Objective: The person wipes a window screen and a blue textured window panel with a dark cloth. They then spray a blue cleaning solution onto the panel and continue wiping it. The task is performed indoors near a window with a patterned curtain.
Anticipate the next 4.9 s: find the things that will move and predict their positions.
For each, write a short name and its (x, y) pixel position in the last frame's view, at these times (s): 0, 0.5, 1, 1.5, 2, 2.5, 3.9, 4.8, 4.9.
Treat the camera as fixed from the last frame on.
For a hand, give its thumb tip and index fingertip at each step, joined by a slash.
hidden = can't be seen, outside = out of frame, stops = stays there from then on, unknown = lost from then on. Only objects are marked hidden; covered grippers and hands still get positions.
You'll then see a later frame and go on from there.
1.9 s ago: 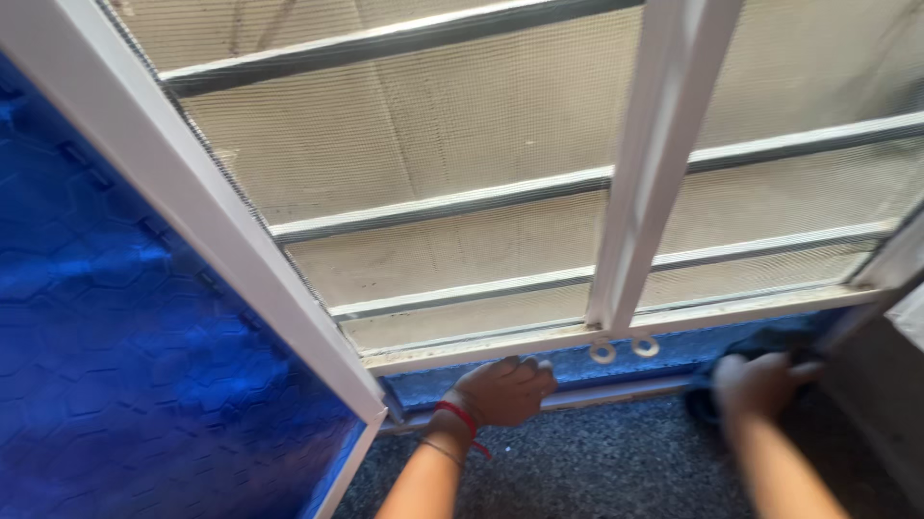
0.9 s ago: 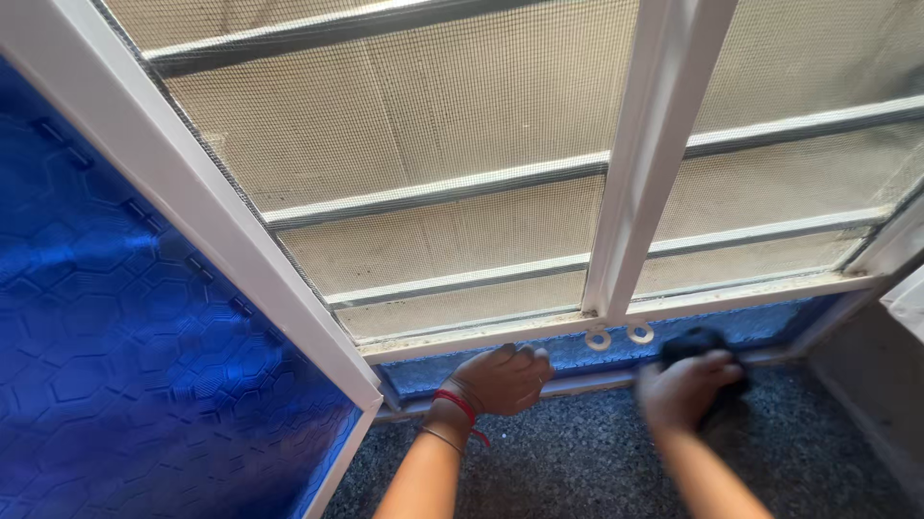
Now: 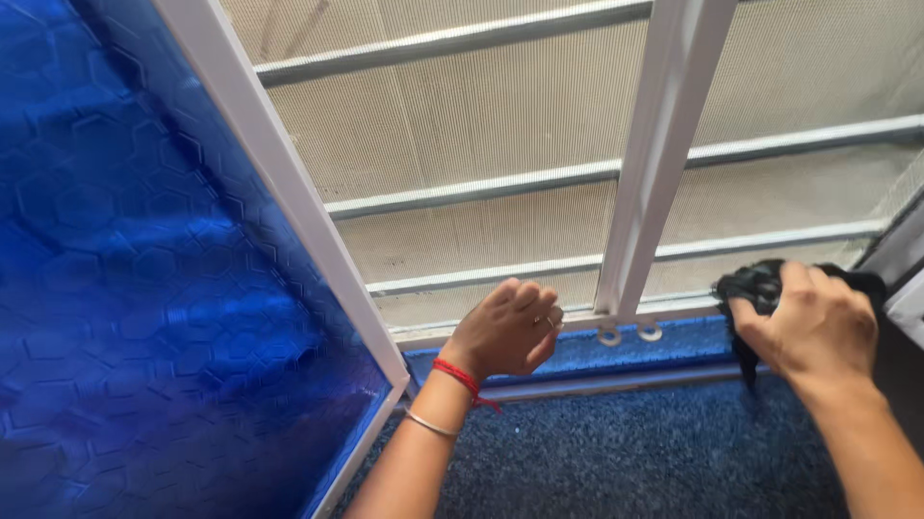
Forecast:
dark cloth: (780, 296) (677, 323) (800, 307) (761, 327) (744, 344) (783, 312) (693, 337) (619, 360) (612, 358)
left hand: (552, 333)/(548, 313) (559, 347)/(555, 318) (558, 353)/(553, 323) (563, 350)/(553, 320) (561, 356)/(555, 320) (561, 355)/(551, 323) (569, 355)/(556, 316) (546, 353)/(549, 314) (535, 333)/(540, 303)
right hand: (735, 299)/(782, 288) (651, 316)/(659, 299) (807, 290)/(847, 262) (693, 311)/(713, 302) (791, 270)/(760, 265) (754, 296)/(824, 294) (614, 355)/(639, 315) (630, 353)/(633, 297) (610, 346)/(621, 291)

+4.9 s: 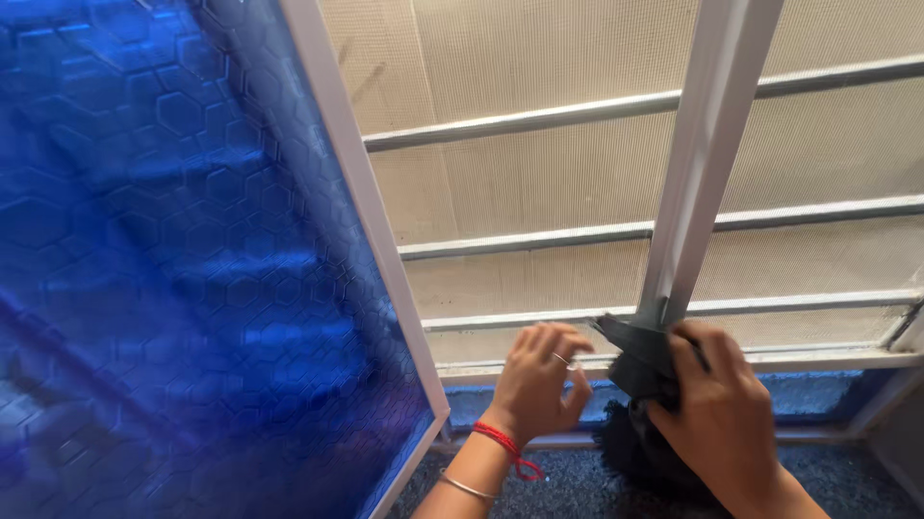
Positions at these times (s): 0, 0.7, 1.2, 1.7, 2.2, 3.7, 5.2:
dark cloth: (653, 404) (610, 421) (587, 435) (575, 375) (567, 397) (633, 428) (590, 382)
left hand: (577, 375)/(583, 346) (521, 368)/(526, 358) (564, 356)/(561, 314) (545, 369)/(535, 327) (531, 372)/(515, 333) (561, 378)/(556, 364) (503, 364)/(500, 341)
right hand: (651, 392)/(662, 338) (504, 396)/(501, 374) (618, 355)/(625, 305) (554, 348)/(550, 304) (478, 415)/(472, 384) (626, 365)/(622, 362) (610, 367)/(596, 336)

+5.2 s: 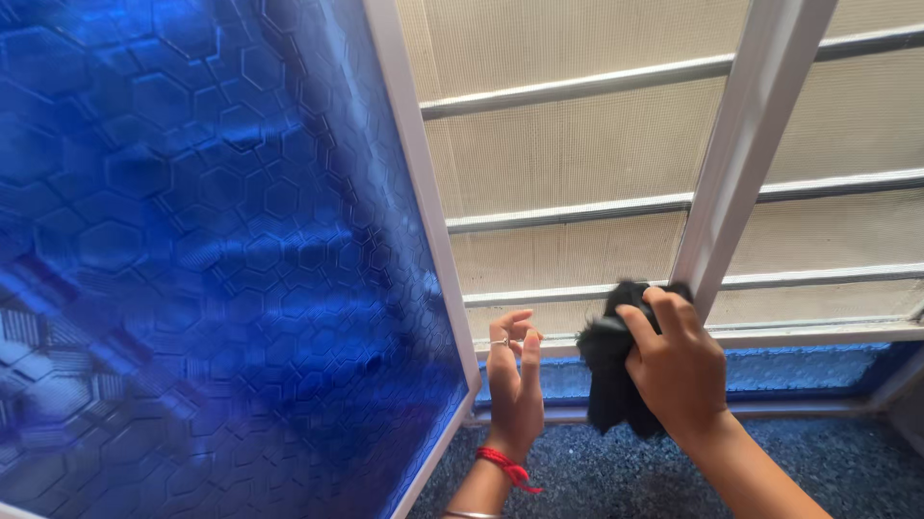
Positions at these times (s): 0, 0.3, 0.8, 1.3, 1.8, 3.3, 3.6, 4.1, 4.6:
dark cloth: (621, 353) (608, 358) (557, 380) (623, 371) (605, 373) (494, 388) (584, 389) (641, 391) (634, 382)
left hand: (534, 335)/(528, 314) (530, 326)/(530, 311) (518, 321)/(526, 306) (539, 316)/(551, 312) (549, 313)/(560, 309) (573, 324)/(581, 312) (537, 324)/(544, 325) (556, 339)/(556, 338) (566, 350)/(562, 325)
right hand: (640, 338)/(627, 308) (613, 364)/(620, 322) (554, 388)/(547, 355) (645, 371)/(653, 339) (604, 353)/(612, 338) (520, 355)/(509, 340) (587, 357)/(575, 336) (629, 358)/(637, 328) (617, 353)/(614, 324)

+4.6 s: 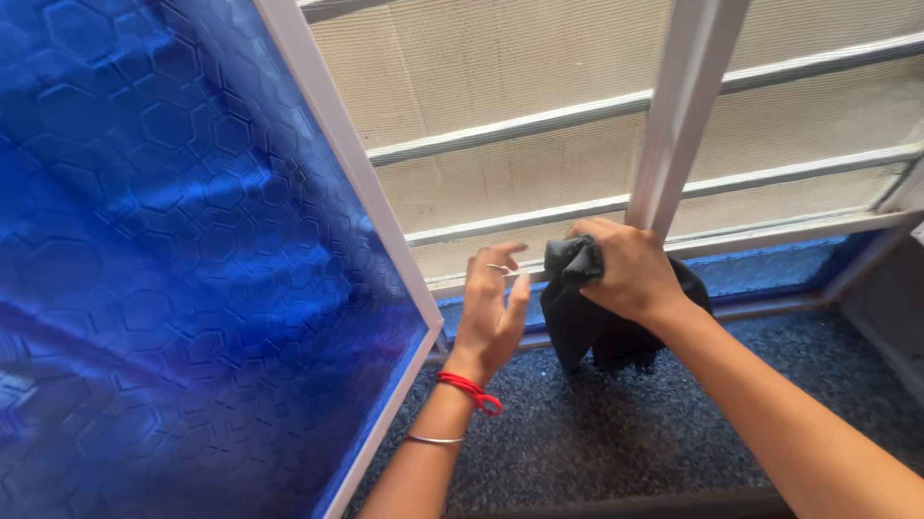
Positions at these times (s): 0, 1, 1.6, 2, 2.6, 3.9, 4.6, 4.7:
dark cloth: (599, 303) (543, 300) (567, 305) (539, 323) (560, 298) (534, 314) (561, 323) (569, 348)
left hand: (527, 278)/(523, 252) (500, 263)/(497, 237) (491, 253)/(496, 255) (478, 255)/(482, 247) (472, 261)/(477, 244) (495, 274)/(493, 253) (487, 258)/(485, 239) (490, 243)/(482, 224)
right hand: (581, 276)/(578, 246) (531, 273)/(525, 245) (580, 281)/(585, 243) (506, 273)/(511, 252) (533, 283)/(543, 255) (455, 310)/(449, 306) (566, 309)/(539, 271) (548, 307)/(520, 265)

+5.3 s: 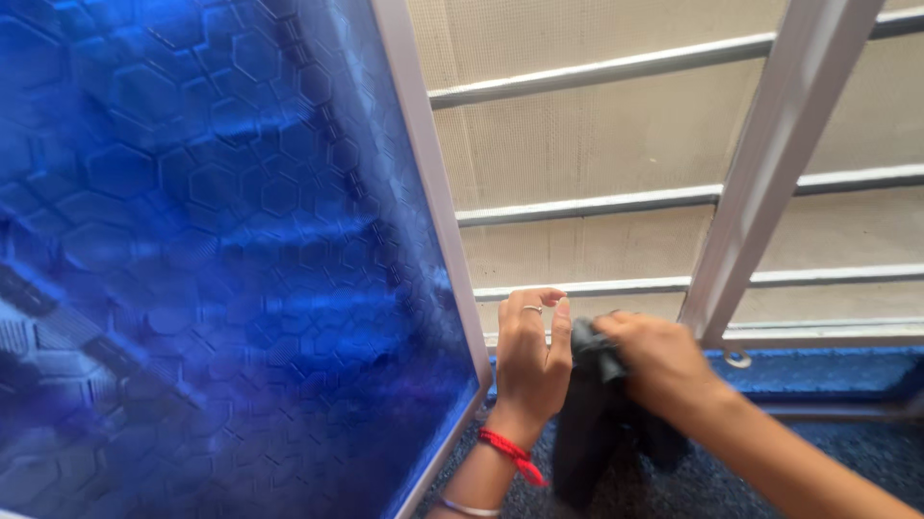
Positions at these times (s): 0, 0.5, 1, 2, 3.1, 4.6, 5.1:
dark cloth: (603, 404) (664, 392) (606, 381) (661, 371) (630, 403) (608, 399) (724, 428)
left hand: (562, 307)/(558, 299) (558, 323)/(556, 317) (584, 328)/(586, 313) (566, 332)/(570, 341) (570, 331)/(569, 345) (551, 330)/(556, 329) (616, 371)/(586, 341)
right hand: (615, 365)/(589, 331) (677, 392)/(644, 335) (535, 362)/(526, 346) (702, 351)/(712, 308) (641, 394)/(634, 356) (598, 367)/(599, 341) (754, 424)/(759, 374)

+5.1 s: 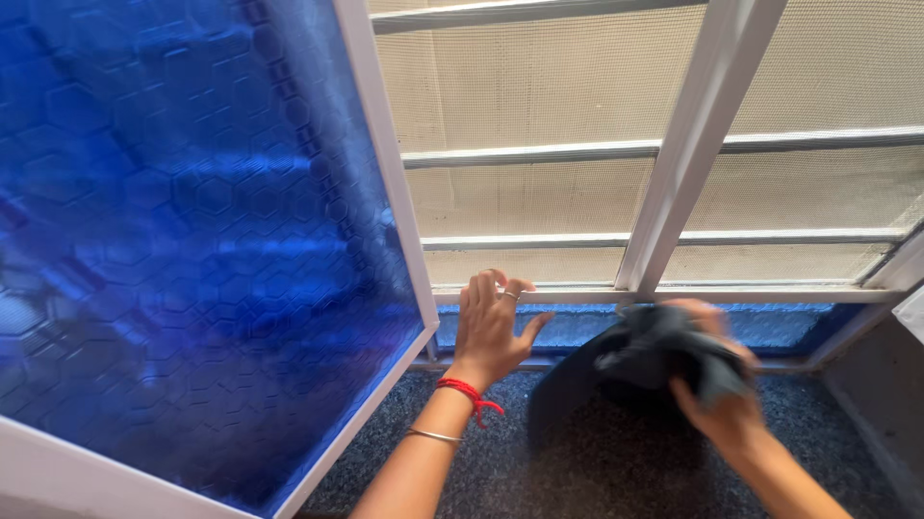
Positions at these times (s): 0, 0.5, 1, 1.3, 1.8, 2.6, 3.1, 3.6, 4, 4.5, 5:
dark cloth: (642, 368) (726, 328) (730, 325) (738, 319) (836, 299) (696, 352) (732, 358) (728, 366) (736, 393) (807, 280) outside
left hand: (552, 316)/(527, 288) (542, 323)/(538, 292) (533, 324)/(539, 286) (535, 327)/(543, 284) (537, 327)/(543, 283) (539, 340)/(542, 291) (541, 337)/(544, 289) (532, 342)/(538, 290) (535, 333)/(540, 292) (554, 206)/(564, 144) (563, 204)/(578, 150)
right hand: (668, 364)/(676, 319) (716, 282)/(734, 285) (719, 298)/(726, 275) (714, 282)/(728, 266) (885, 254)/(923, 262) (758, 311)/(755, 306) (673, 293)/(689, 292) (669, 296)/(684, 291) (769, 334)/(759, 301) (702, 257)/(764, 165) (837, 162)/(913, 83)

